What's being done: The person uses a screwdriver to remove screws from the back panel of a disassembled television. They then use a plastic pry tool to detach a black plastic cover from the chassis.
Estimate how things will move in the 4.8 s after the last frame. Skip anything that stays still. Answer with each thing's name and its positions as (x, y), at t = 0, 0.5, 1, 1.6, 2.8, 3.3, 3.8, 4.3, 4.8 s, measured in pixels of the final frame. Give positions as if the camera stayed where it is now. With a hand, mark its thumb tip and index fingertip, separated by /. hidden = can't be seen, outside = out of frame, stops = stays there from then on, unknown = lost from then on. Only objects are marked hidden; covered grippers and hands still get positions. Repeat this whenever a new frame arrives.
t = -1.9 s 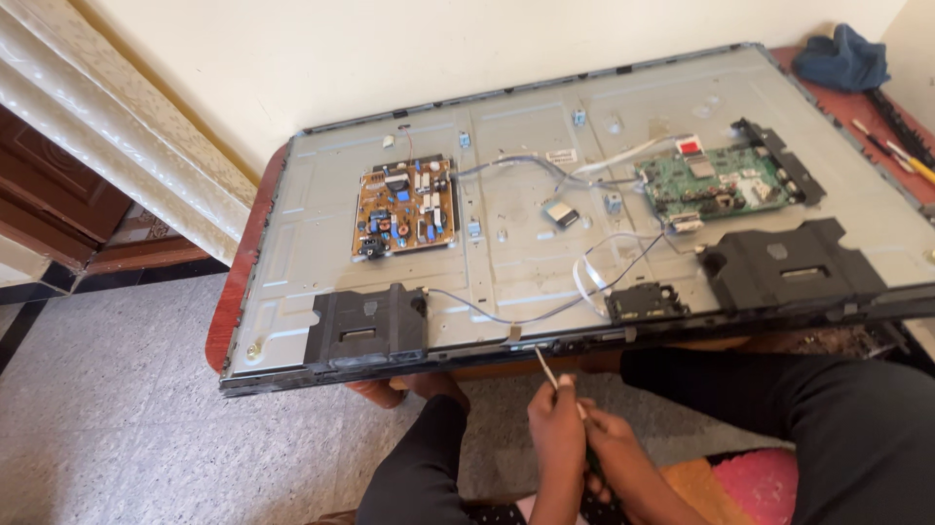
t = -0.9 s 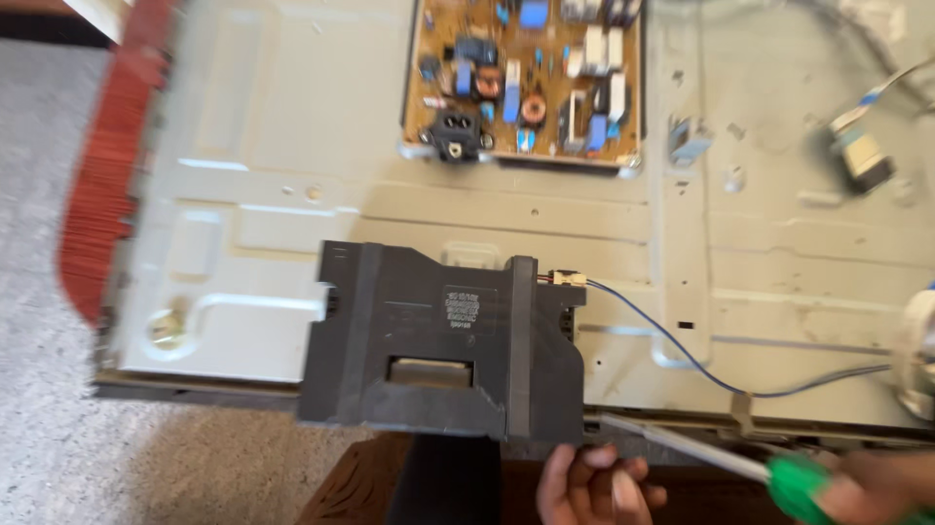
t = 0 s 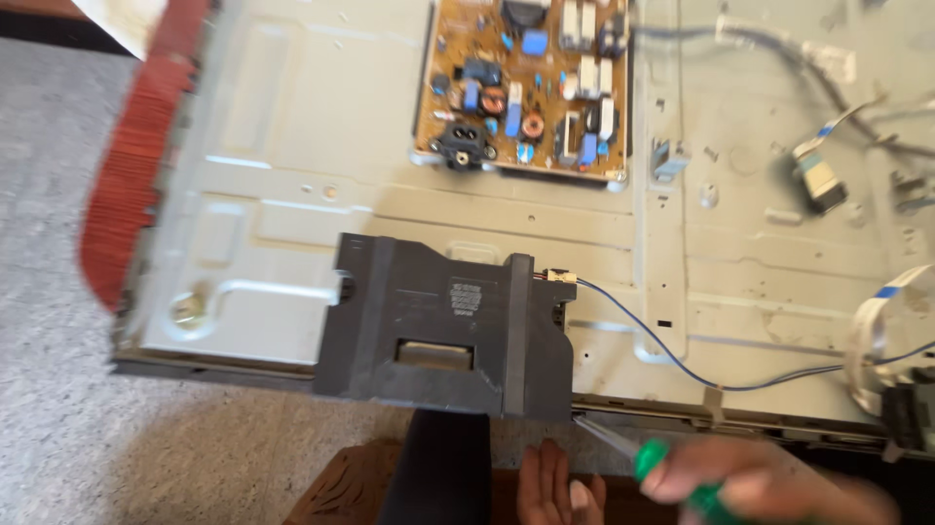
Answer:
green-handled screwdriver: (652, 461) (710, 432) (904, 494) outside hidden outside outside outside outside
left hand: (570, 477)/(522, 455) (535, 478)/(505, 449) (396, 389)/(434, 340) (330, 372)/(346, 367) (321, 410)/(362, 394) (608, 354)/(627, 364) outside outside outside
right hand: (764, 434)/(751, 392) (760, 423)/(719, 400) outside outside (757, 463)/(739, 463) outside outside outside outside

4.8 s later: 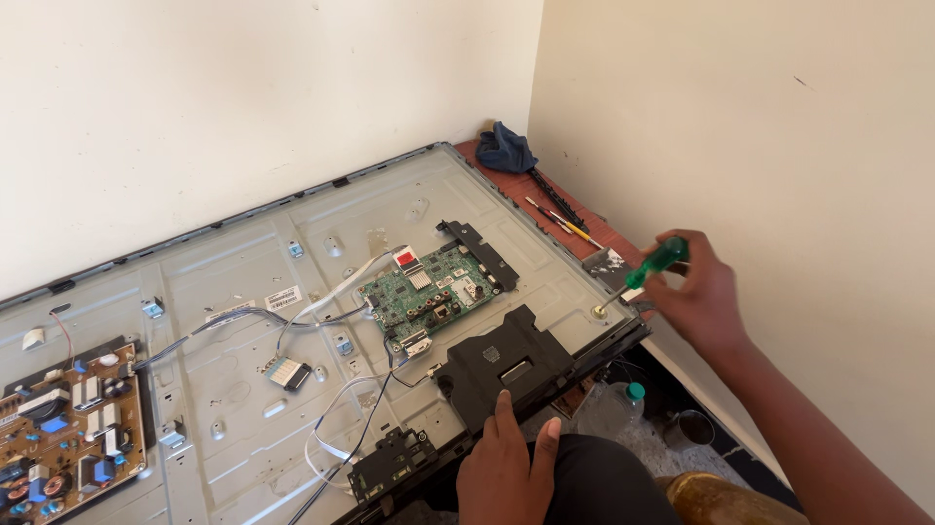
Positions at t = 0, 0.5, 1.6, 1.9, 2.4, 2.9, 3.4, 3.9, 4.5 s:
green-handled screwdriver: (638, 277) (642, 278) (608, 319) (578, 348) (569, 350) (550, 369) (573, 349) stops
left hand: (551, 421)/(496, 398) (541, 435)/(489, 405) (503, 416)/(455, 357) (503, 427)/(455, 364) (509, 419)/(450, 363) stops
right hand: (648, 274)/(666, 243) (638, 267)/(669, 245) (578, 308)/(565, 327) (550, 340)/(539, 348) (541, 350)/(533, 358) (534, 369)/(537, 369) (543, 353)/(544, 368) (548, 345)/(549, 365) (540, 354)/(549, 373)

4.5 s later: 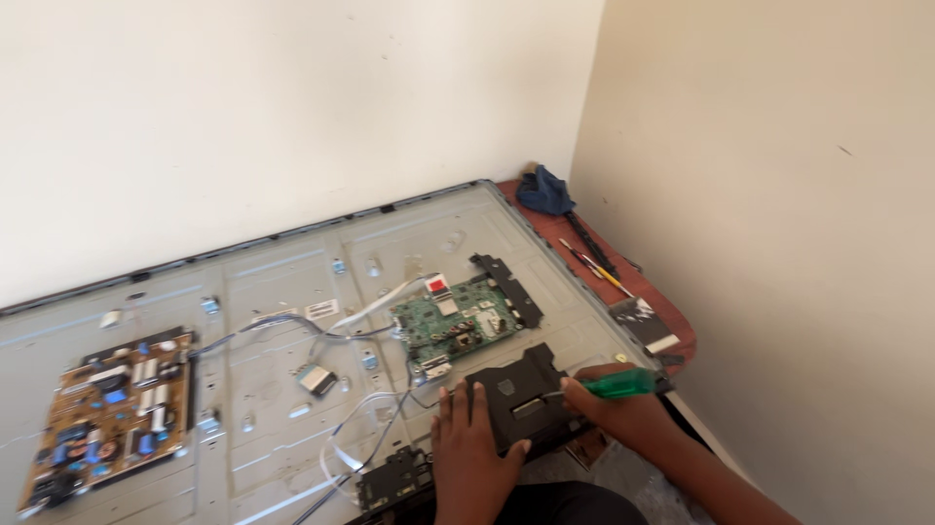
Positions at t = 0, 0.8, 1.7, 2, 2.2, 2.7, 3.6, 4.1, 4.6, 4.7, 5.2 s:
green-handled screwdriver: (590, 388) (580, 412) (581, 405) (597, 391) (603, 386) (623, 378) (618, 372) (619, 375) (625, 373) (612, 377) (557, 409)
right hand: (560, 388)/(567, 408) (544, 407)/(548, 418) (544, 401)/(544, 411) (571, 380)/(563, 387) (578, 380)/(569, 388) (595, 371)/(589, 378) (589, 367)/(582, 381) (588, 373)/(586, 389) (592, 366)/(584, 378) (586, 366)/(578, 378) (526, 404)/(516, 399)

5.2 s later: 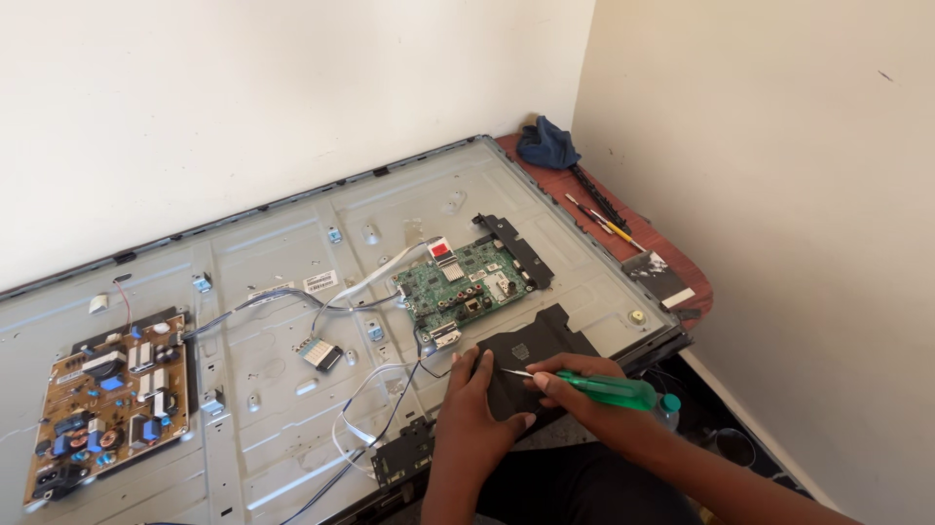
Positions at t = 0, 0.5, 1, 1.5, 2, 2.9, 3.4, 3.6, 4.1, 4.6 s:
green-handled screwdriver: (573, 384) (585, 400) (580, 397) (588, 393) (587, 398) (540, 378) (559, 404) (542, 350) (581, 389) (570, 400)
left hand: (530, 424)/(485, 348) (530, 424)/(478, 347) (530, 425)/(477, 344) (532, 425)/(478, 347) (533, 430)/(471, 339) (535, 426)/(466, 341) (535, 413)/(451, 339) (538, 428)/(455, 347) (529, 434)/(445, 348) (528, 415)/(453, 335)
right hand: (541, 381)/(529, 375) (548, 396)/(541, 402) (548, 399)/(545, 403) (557, 388)/(550, 393) (552, 392)/(536, 387) (527, 391)/(524, 384) (507, 394)/(518, 405) (512, 385)/(521, 395) (537, 377)/(533, 387) (547, 392)/(538, 403)

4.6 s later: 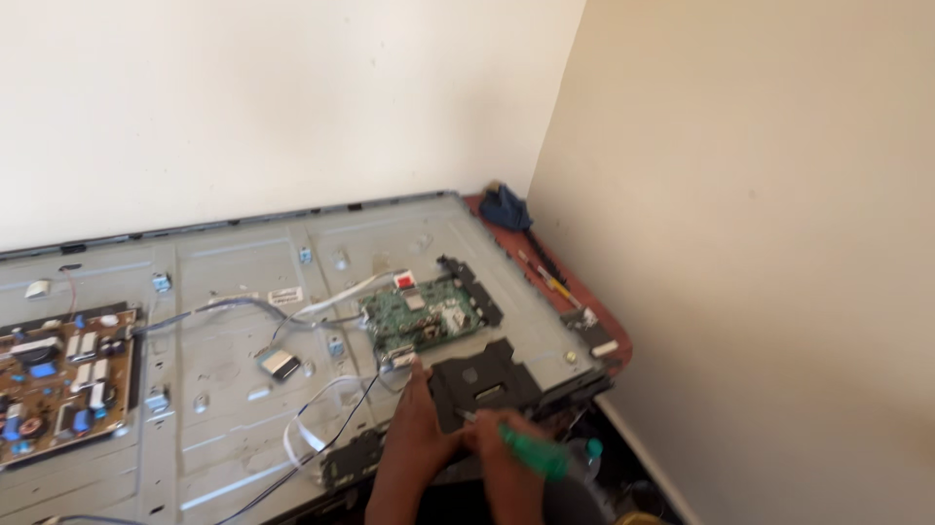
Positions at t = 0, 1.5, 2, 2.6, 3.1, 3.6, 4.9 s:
green-handled screwdriver: (513, 436) hidden (313, 386) stops
thin black pry tool with white tip: (535, 268) (534, 277) (525, 268) (448, 415) (489, 423) (486, 426) (490, 401)
right hand: (495, 418)/(486, 430) (543, 289)/(557, 289) (547, 300)/(546, 289) (481, 459)/(468, 414) (494, 442)/(482, 415) (491, 450)/(476, 421) (488, 415)/(482, 397)

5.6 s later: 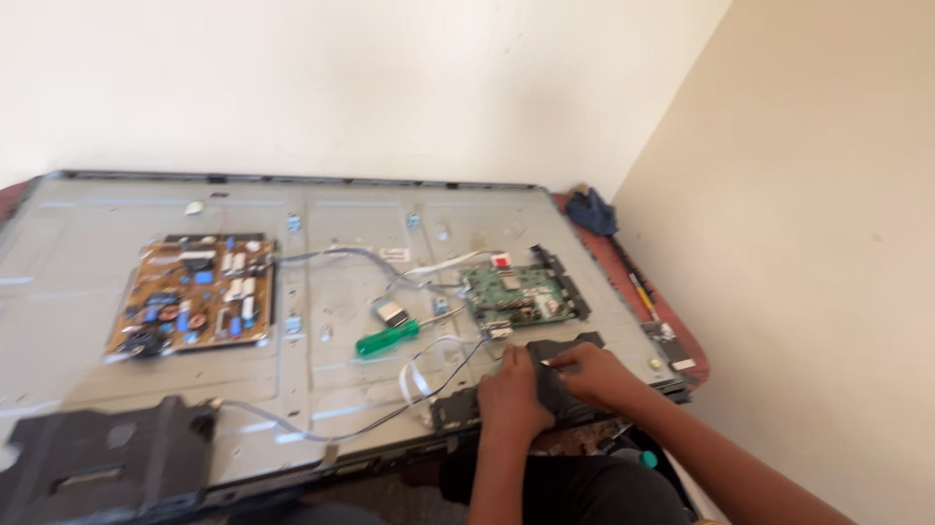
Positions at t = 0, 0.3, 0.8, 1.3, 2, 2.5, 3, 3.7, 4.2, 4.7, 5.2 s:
thin black pry tool with white tip: (557, 367) (549, 367) (544, 351) (547, 354) (560, 373) (569, 396) (572, 393) (579, 398) (569, 388) (576, 392) (561, 374)
right hand: (560, 374)/(552, 360) (555, 377)/(547, 362) (553, 363)/(545, 350) (548, 360)/(543, 348) (574, 378)/(551, 368) (581, 402)/(567, 393) (580, 407)/(568, 395) (583, 410)/(572, 395) (580, 404)/(568, 387) (576, 397)/(566, 386) (571, 392)/(563, 379)

